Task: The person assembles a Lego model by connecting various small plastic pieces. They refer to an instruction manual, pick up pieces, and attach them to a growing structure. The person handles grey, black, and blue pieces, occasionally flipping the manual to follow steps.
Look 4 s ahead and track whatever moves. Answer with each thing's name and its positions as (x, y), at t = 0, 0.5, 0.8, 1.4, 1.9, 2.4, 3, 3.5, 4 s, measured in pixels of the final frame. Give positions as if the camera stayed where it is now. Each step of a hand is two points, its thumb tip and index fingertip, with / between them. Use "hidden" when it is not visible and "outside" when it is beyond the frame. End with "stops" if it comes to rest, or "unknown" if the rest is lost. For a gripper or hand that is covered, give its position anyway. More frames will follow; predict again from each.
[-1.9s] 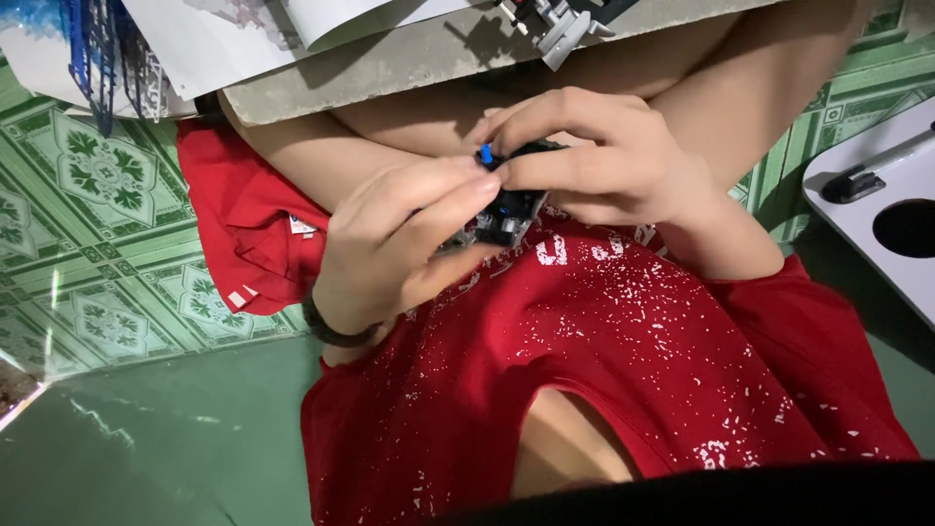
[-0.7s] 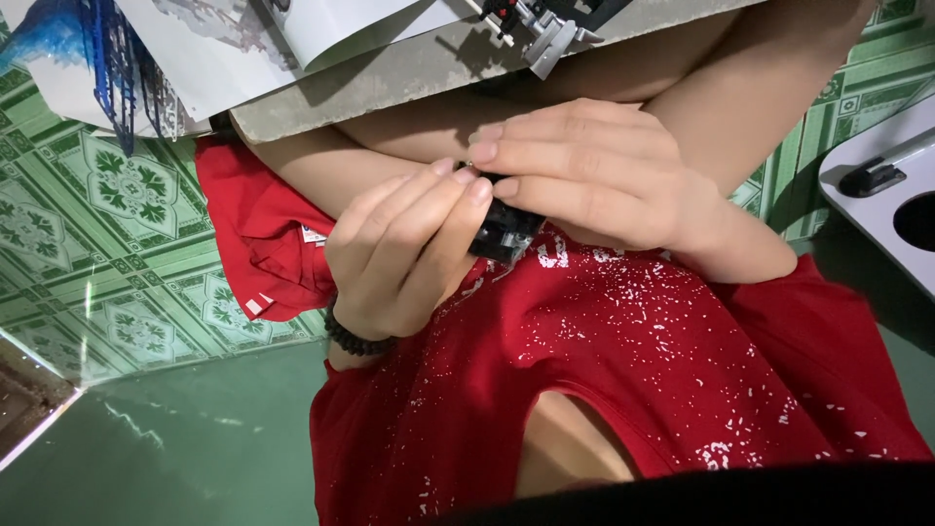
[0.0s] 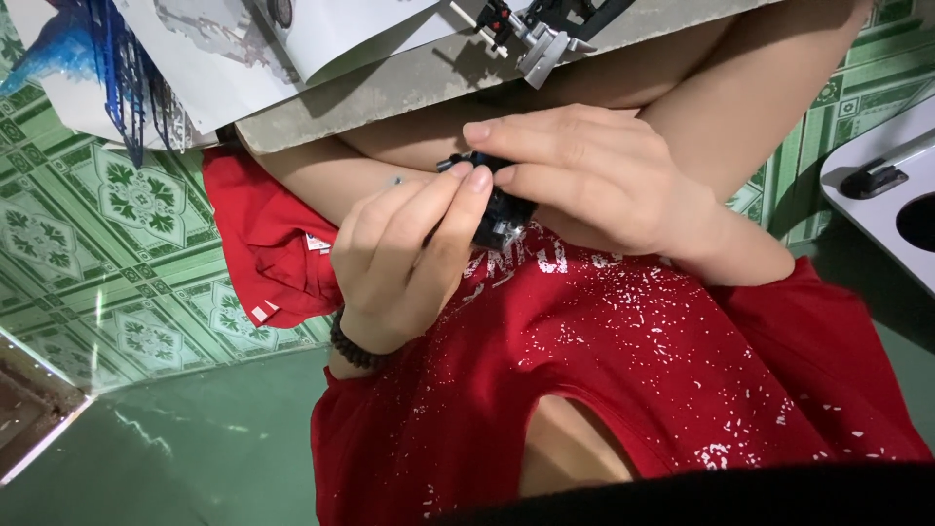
grey and black Lego assembly with blue pins: (497, 209) (502, 214) (506, 219) (513, 214) (521, 220) (521, 219) (506, 208) (505, 209) (519, 208)
left hand: (476, 189)/(483, 170) (483, 208)/(487, 187) (486, 215)/(493, 193) (486, 233)/(495, 188) (496, 229)/(503, 200) (499, 233)/(504, 219) (496, 247)/(487, 221) (517, 227)/(488, 224) (537, 226)/(537, 220)
right hand: (501, 185)/(499, 174) (515, 193)/(497, 179) (509, 200)/(499, 185) (529, 201)/(526, 182) (519, 200)/(515, 193) (558, 209)/(527, 184) (536, 207)/(512, 173) (532, 199)/(508, 171) (550, 208)/(523, 187)

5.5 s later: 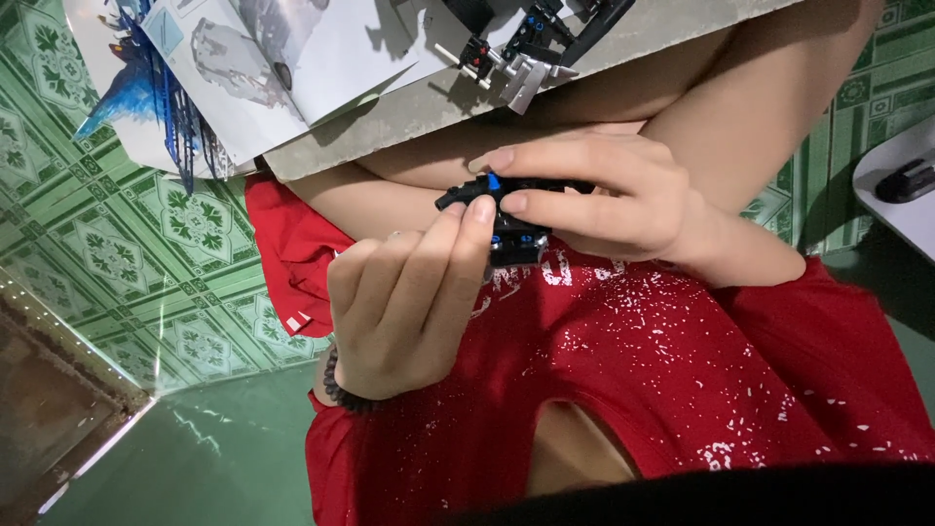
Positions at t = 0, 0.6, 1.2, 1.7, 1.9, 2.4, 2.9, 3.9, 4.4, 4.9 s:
grey and black Lego assembly with blue pins: (505, 228) (514, 229) (518, 231) (511, 217) (510, 225) (529, 232) (577, 200) (602, 176) (605, 181) (595, 188)
left hand: (475, 224)/(478, 200) (478, 225)/(487, 191) (484, 230)/(496, 192) (486, 240)/(492, 234) (490, 240)/(497, 238) (500, 230)/(511, 212) (550, 212)/(571, 181) (570, 213)/(590, 185) (578, 196)/(603, 169) (561, 206)/(591, 150)
right hand: (512, 207)/(509, 206) (525, 218)/(511, 208) (525, 220)/(514, 202) (529, 200)/(520, 185) (532, 209)/(524, 194) (544, 226)/(541, 214) (583, 194)/(603, 174) (622, 171)/(639, 152) (605, 151)/(613, 159) (608, 139)/(603, 141)

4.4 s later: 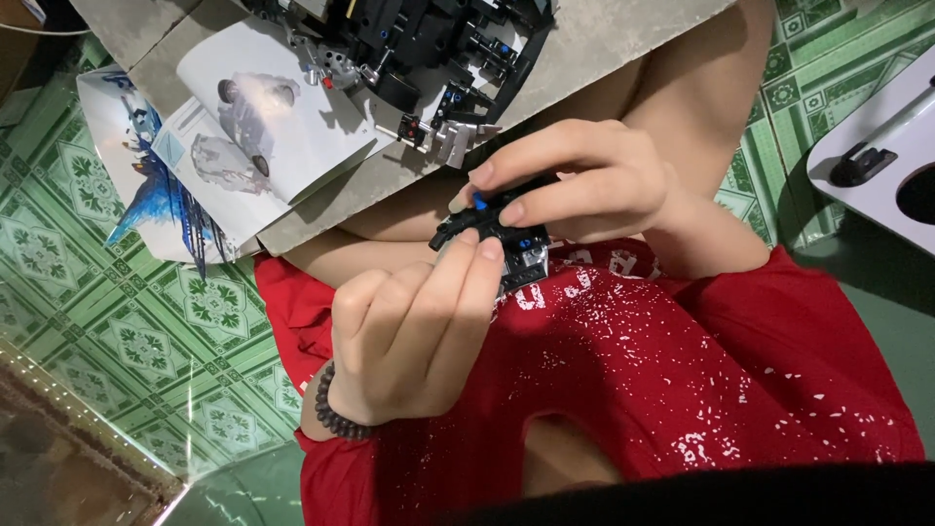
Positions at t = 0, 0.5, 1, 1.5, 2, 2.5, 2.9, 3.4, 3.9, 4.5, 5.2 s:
grey and black Lego assembly with blue pins: (504, 238) (499, 244) (506, 242) (507, 242) (482, 249) (485, 246) (486, 241) (493, 246) (494, 243) (484, 243) (486, 242)
left hand: (480, 256)/(488, 235) (471, 265)/(478, 221) (480, 254)/(487, 224) (491, 240)/(498, 232) (464, 240)/(465, 227) (459, 236)/(473, 223) (468, 250)/(477, 244) (486, 252)/(497, 243) (462, 227)/(486, 221) (452, 247)/(463, 222) (455, 234)/(467, 215)
right hand: (511, 211)/(511, 219) (513, 200)/(499, 207) (517, 207)/(501, 217) (519, 229)/(504, 222) (507, 249)/(494, 244) (502, 232)/(498, 228) (510, 258)/(516, 255) (512, 249)/(511, 238) (512, 232)/(502, 218) (505, 229)/(485, 213) (507, 225)/(489, 211)

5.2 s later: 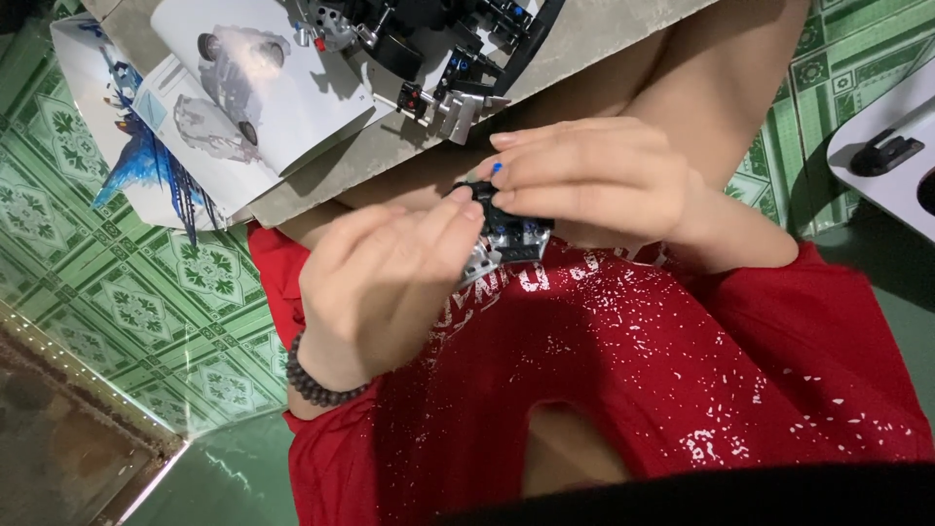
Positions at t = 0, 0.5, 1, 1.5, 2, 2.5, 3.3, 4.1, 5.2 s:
grey and black Lego assembly with blue pins: (497, 232) (467, 187) (438, 205) (436, 233) (450, 250) (441, 288) (406, 251) (371, 226) (376, 214)
left hand: (462, 221)/(478, 201) (424, 224)/(396, 134) (411, 217)/(390, 158) (411, 217)/(410, 208) (435, 143)/(368, 120) (462, 167)/(412, 119) (452, 155)/(423, 124) (331, 222)/(336, 214) (322, 216)/(340, 201)
right hand: (521, 213)/(502, 197) (509, 201)/(489, 118) (470, 207)/(454, 136) (465, 229)/(448, 198) (470, 254)/(458, 229) (463, 290)/(443, 262) (425, 247)/(418, 221) (392, 216)/(390, 200) (402, 200)/(395, 179)

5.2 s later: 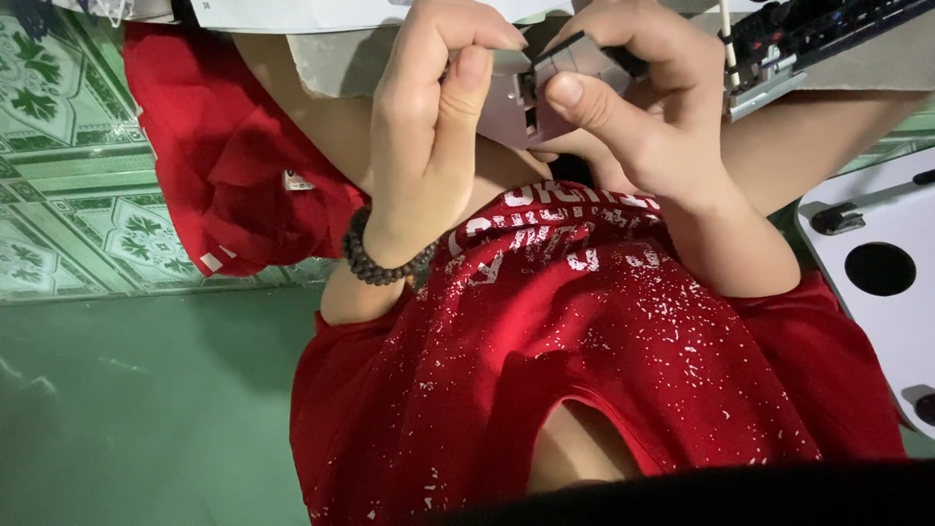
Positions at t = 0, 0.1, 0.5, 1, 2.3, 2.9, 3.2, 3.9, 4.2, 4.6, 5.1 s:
grey and black Lego assembly with blue pins: (532, 94) (531, 90) (532, 82) (536, 82) (531, 91) (529, 92) (534, 83) (636, 28) outside outside outside
left hand: (482, 55)/(511, 45) (483, 59)/(511, 48) (492, 59)/(510, 37) (506, 54)/(514, 34) (529, 54)/(529, 41) (504, 57)/outside (404, 86)/(381, 14) (500, 115)/(494, 127) (489, 120)/(467, 122) (510, 124)/(544, 117) (563, 24)/outside
right hand: (552, 90)/(561, 54) (555, 83)/(566, 40) (559, 79)/(575, 30) (557, 84)/(573, 32) (552, 87)/(558, 51) (559, 83)/(555, 43) (588, 72)/(583, 28) (709, 53)/outside (746, 43)/outside (715, 74)/outside (664, 77)/outside

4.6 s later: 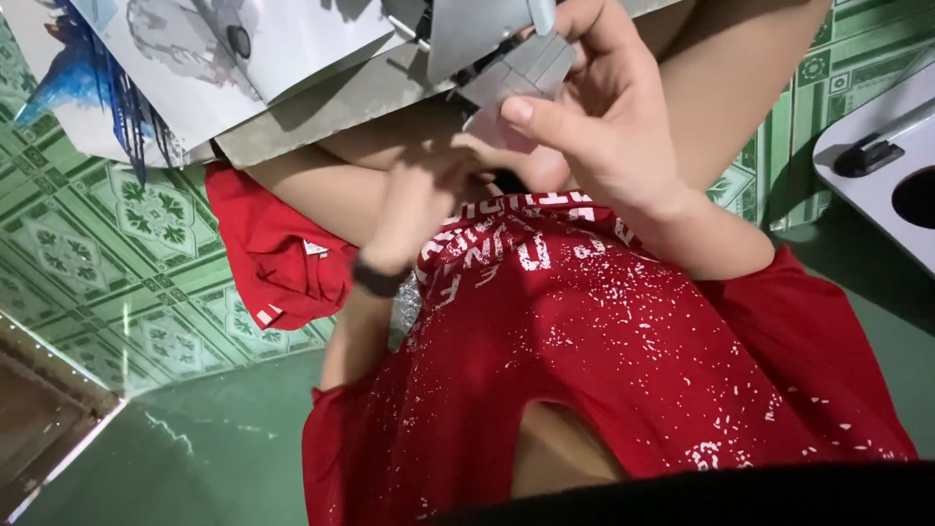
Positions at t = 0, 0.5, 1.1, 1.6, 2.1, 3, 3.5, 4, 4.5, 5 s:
grey and black Lego assembly with blue pins: (497, 56) (478, 68) (464, 74) (465, 85) (428, 105) (175, 24) (144, 24) (232, 54) (329, 123) (348, 136)
silver angled Lego panel: hidden hidden hidden hidden hidden hidden hidden hidden (497, 92) (495, 120)
small grey Lego axle: hidden (378, 114) (399, 102) hidden hidden hidden hidden hidden hidden hidden
left hand: (457, 176)/(484, 163) (374, 126)/(355, 92) (421, 121)/(364, 45) (417, 114)/(420, 103) (392, 146)/(417, 136) (210, 82)/(191, 19) (187, 96)/(167, 24) (268, 107)/(242, 23) (368, 171)/(364, 114) (388, 190)/(379, 114)
right hand: (517, 116)/(542, 44) (482, 129)/(497, 41) (474, 139)/(480, 47) (467, 140)/(462, 63) (444, 154)/(427, 80) outside unknown

